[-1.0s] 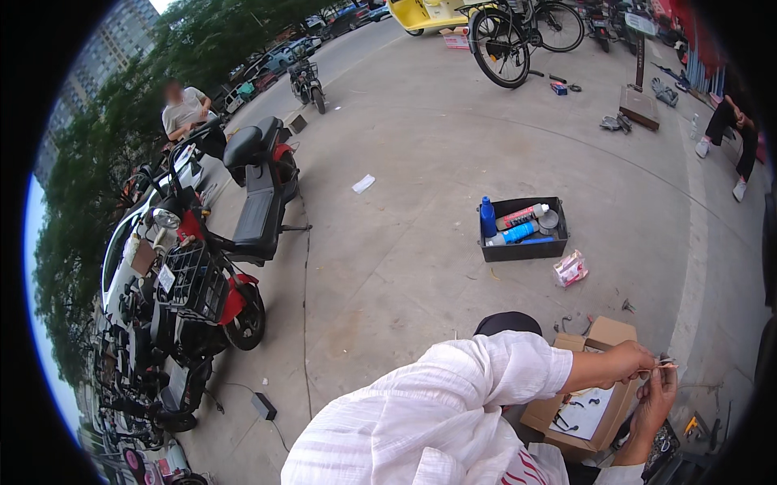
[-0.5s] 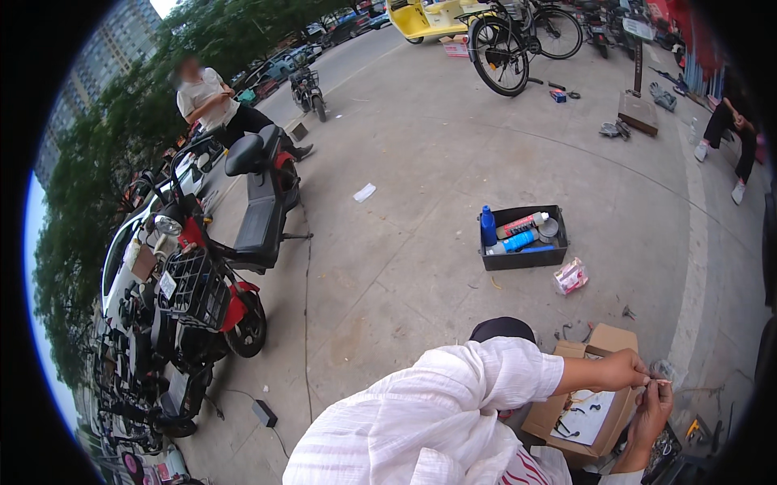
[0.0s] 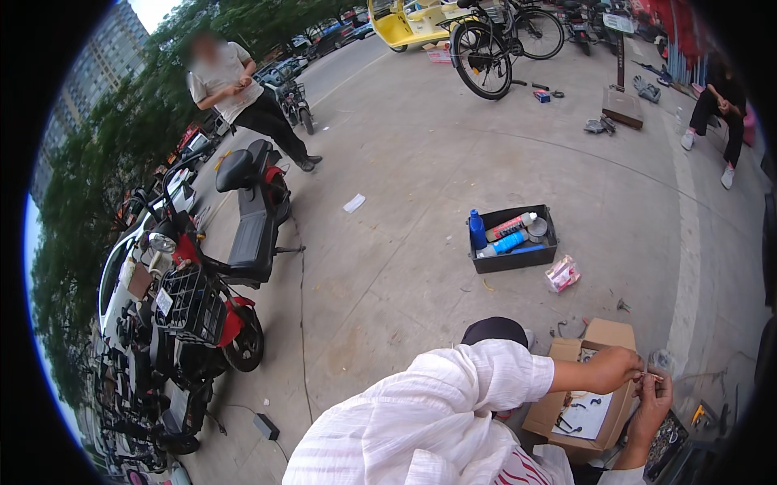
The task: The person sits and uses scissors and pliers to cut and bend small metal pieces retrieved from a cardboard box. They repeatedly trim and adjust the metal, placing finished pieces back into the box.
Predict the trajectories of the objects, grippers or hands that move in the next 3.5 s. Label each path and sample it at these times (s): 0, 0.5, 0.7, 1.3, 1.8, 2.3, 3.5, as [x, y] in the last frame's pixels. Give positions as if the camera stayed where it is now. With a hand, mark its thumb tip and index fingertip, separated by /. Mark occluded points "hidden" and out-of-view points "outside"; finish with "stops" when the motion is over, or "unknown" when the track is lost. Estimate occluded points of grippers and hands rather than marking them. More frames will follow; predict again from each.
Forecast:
thin copper-colored metal wire piece: [649, 375] [643, 378] [637, 382] [623, 390] [612, 393] [589, 407] [597, 434]
left hand: [635, 377]/[634, 374] [632, 378]/[632, 374] [627, 382]/[629, 378] [618, 392]/[618, 384] [607, 391]/[607, 388] [588, 405]/[583, 404] [519, 402]/[534, 390]
right hand: [650, 373]/[649, 374] [647, 379]/[645, 385] [645, 381]/[640, 392] [631, 389]/[623, 402] [614, 396]/[612, 401] [590, 418]/[599, 414] [597, 456]/[583, 462]

